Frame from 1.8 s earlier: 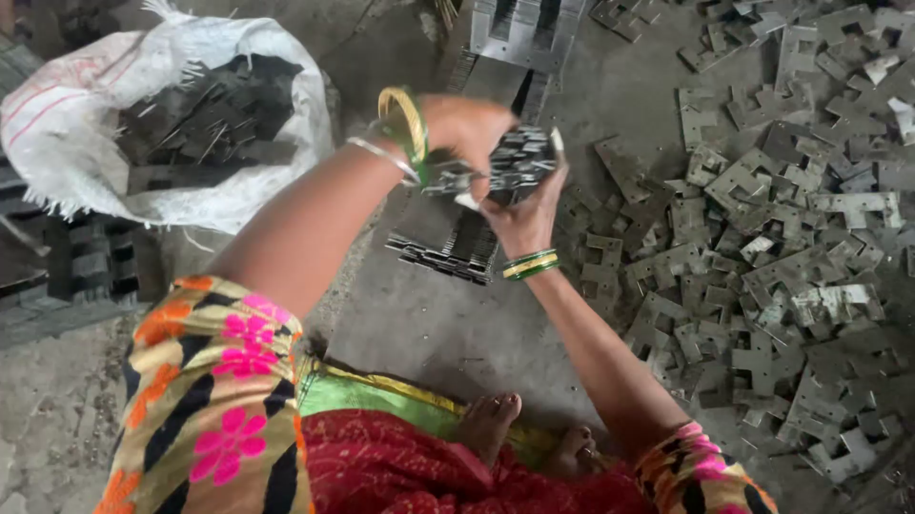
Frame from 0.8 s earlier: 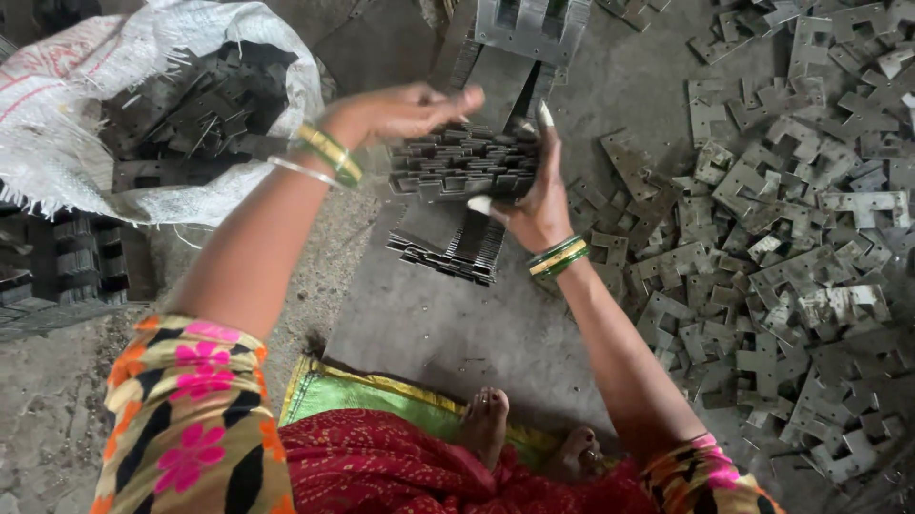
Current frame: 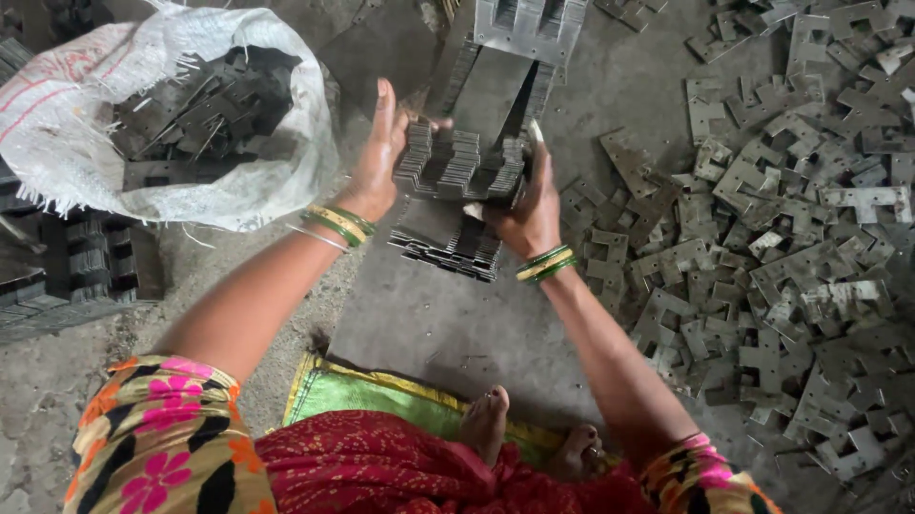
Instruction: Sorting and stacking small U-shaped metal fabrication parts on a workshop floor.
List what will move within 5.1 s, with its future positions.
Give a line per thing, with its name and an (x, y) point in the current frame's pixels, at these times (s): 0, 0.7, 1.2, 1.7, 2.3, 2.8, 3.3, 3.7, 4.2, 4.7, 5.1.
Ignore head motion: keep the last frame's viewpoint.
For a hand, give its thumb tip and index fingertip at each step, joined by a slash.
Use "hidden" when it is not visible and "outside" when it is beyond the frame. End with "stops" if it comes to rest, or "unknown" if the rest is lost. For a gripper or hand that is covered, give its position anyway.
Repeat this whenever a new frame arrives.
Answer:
thick stack of notched metal plates: (460, 164) (472, 161) (481, 141) (509, 47) (519, 54) (503, 62) (511, 55) (529, 45) (538, 38) stops
left hand: (373, 82)/(436, 116) (455, 203)/(458, 110) (449, 175)/(464, 100) outside outside (435, 270)/(434, 254) (488, 179)/(470, 175) outside outside outside outside
right hand: (470, 203)/(525, 127) (475, 207)/(525, 136) (486, 187)/(528, 121) (542, 93)/(626, 25) (554, 43)/outside (506, 106)/(521, 40) (513, 98)/(566, 1) (522, 94)/(566, 2) (527, 94)/(559, 11) (525, 94)/(558, 10) (524, 98)/(554, 17)

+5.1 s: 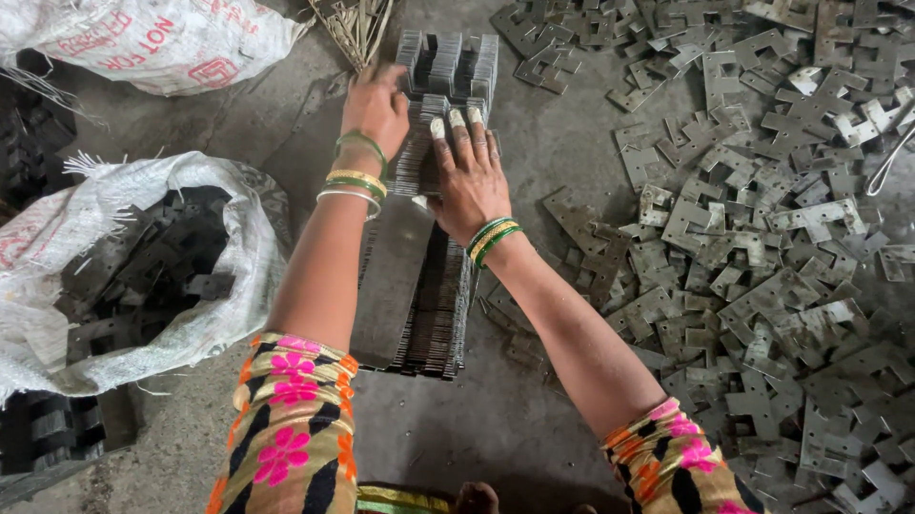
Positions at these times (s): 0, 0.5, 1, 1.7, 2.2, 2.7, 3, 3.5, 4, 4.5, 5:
thick stack of notched metal plates: (433, 146) (434, 148) (425, 148) (422, 170) (422, 170) (422, 170) (422, 170) (422, 170) (422, 170) hidden hidden
small bunch of notched metal plates: hidden hidden hidden hidden hidden hidden (556, 310) (554, 319) (566, 342) (577, 357) (583, 363)
left hand: (397, 98)/(402, 72) (399, 100)/(398, 87) (349, 61)/(369, 75) (307, 75)/(331, 64) (530, 228)/(536, 238) (560, 313)/(538, 298) (573, 328)/(535, 288) (569, 327)/(544, 313) (569, 338)/(546, 313) (584, 352)/(560, 325) (580, 351)/(582, 331)
right hand: (431, 204)/(438, 131) (431, 204)/(438, 131) (436, 181)/(481, 86) (517, 184)/(542, 107) (729, 390)/(726, 347) (732, 320)/(743, 296) (778, 344)/(794, 301) (716, 342)/(698, 313) (699, 354)/(694, 304) (682, 366)/(688, 315) (682, 317)/(647, 286)

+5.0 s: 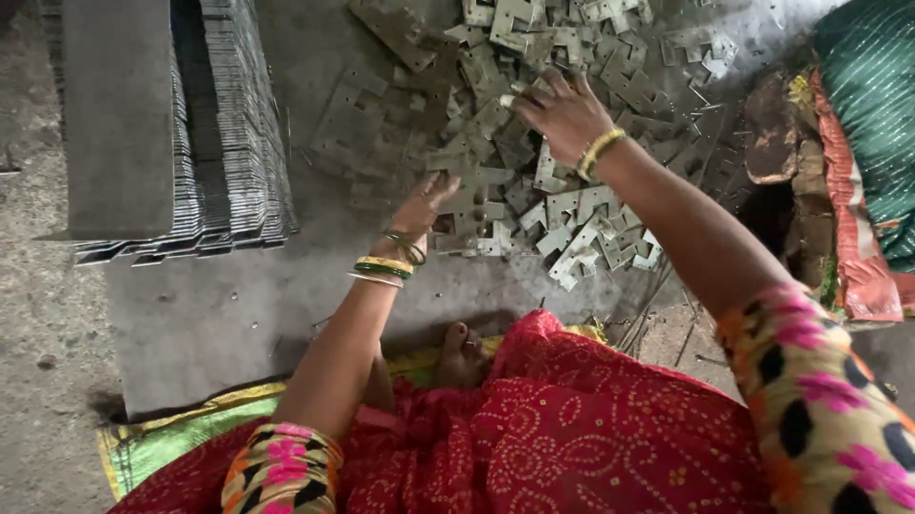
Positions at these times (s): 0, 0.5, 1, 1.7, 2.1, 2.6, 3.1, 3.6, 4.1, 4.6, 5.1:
small bunch of notched metal plates: (455, 203) (453, 188) (470, 205) (479, 209) (476, 207) (477, 227) (477, 215) (483, 218) (491, 222) (493, 215) (489, 224)
left hand: (452, 191)/(446, 168) (450, 161)/(447, 163) (463, 174)/(463, 172) (476, 174)/(491, 185) (450, 157)/(455, 153) (467, 187)/(468, 167) (447, 159)/(494, 174) (460, 173)/(487, 175) (478, 179)/(486, 169) (484, 174)/(502, 174) (471, 190)/(464, 162)
right hand: (546, 128)/(509, 98) (551, 150)/(526, 108) (588, 125)/(563, 119) (573, 190)/(557, 174) (585, 250)/(558, 231) (537, 225)/(549, 186) (560, 215)/(568, 193) (670, 209)/(677, 195) (612, 190)/(621, 171) (582, 212)/(591, 196) (601, 200)/(598, 170)

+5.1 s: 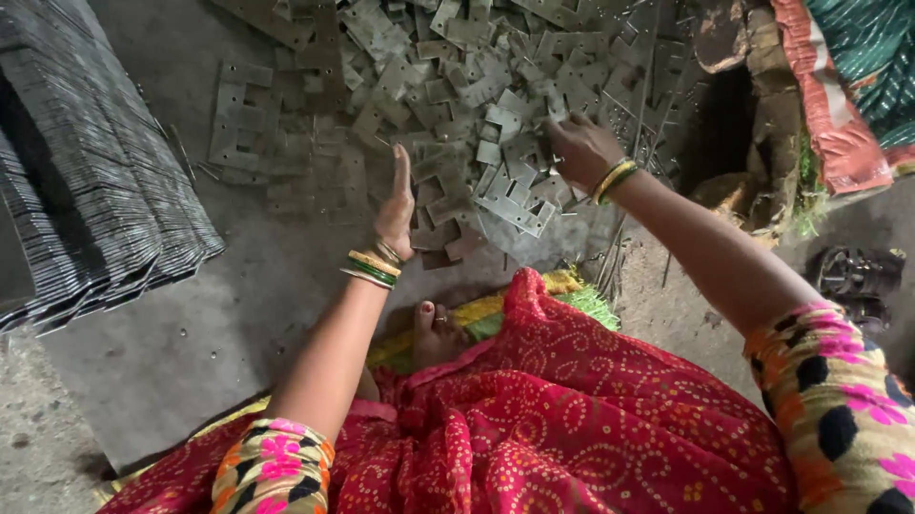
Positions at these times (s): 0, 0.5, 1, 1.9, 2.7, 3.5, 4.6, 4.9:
small bunch of notched metal plates: (443, 207) (441, 200) (441, 205) (432, 204) (443, 209) (427, 224) (437, 192) (432, 194)
left hand: (413, 178)/(401, 146) (399, 148)/(452, 158) (398, 150)/(460, 167) (387, 148)/(416, 142) (381, 173)/(412, 155) (378, 175)/(402, 155) (423, 148)/(417, 143) (417, 150)/(418, 151)
right hand: (555, 153)/(545, 121) (554, 149)/(542, 108) (546, 126)/(530, 95) (525, 143)/(521, 122) (507, 140)/(480, 111) (517, 161)/(503, 115) (558, 143)/(588, 113) (558, 138)/(585, 117)

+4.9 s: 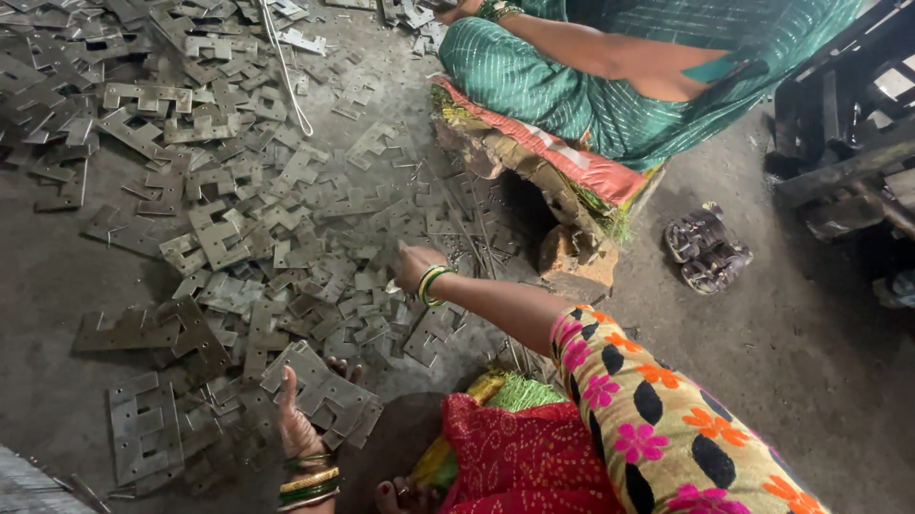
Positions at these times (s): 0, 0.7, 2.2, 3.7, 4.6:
small bunch of notched metal plates: (325, 395) (322, 385) (320, 415) (277, 422) (299, 416)
left hand: (284, 376)/(293, 368) (283, 370)/(280, 362) (295, 410)/(310, 398) (202, 428)/(258, 379) (253, 416)/(276, 386)
right hand: (395, 283)/(405, 254) (401, 271)/(399, 249) (379, 314)/(368, 293) (274, 345)/(270, 325) (361, 301)/(329, 287)

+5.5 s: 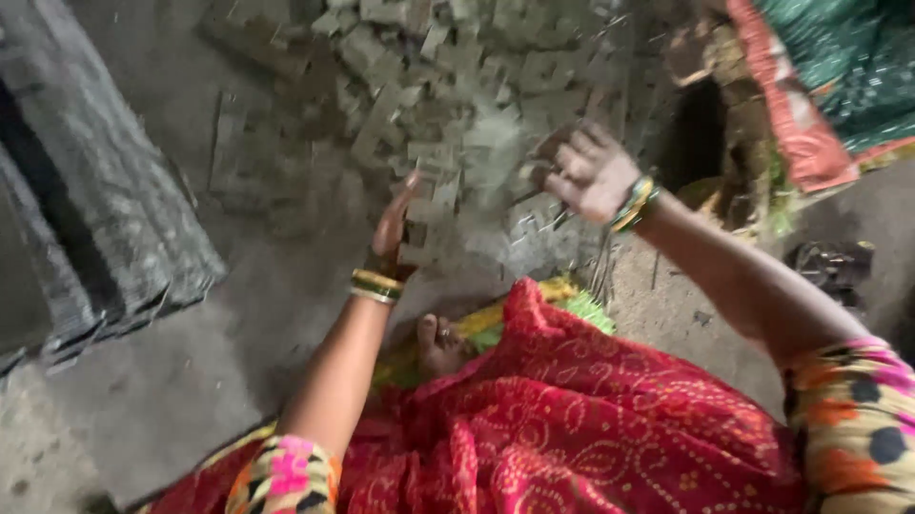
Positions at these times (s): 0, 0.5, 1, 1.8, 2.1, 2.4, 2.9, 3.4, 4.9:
small bunch of notched metal plates: (432, 211) (436, 243) (425, 247) (416, 262) (418, 262) (419, 261) (441, 260) (484, 265) (496, 270)
left hand: (421, 214)/(416, 182) (416, 225)/(419, 200) (422, 246)/(440, 238) (333, 227)/(371, 206) (361, 258)/(381, 223) (359, 254)/(360, 218) (411, 274)/(396, 231) (445, 287)/(449, 250) (128, 432)/(21, 319)
right hand: (545, 173)/(535, 165) (572, 228)/(565, 218) (535, 243)/(530, 200) (437, 281)/(447, 233) (441, 276)/(459, 218) (447, 283)/(459, 223) (456, 282)/(480, 223) (455, 270)/(467, 211) (476, 283)/(487, 249)

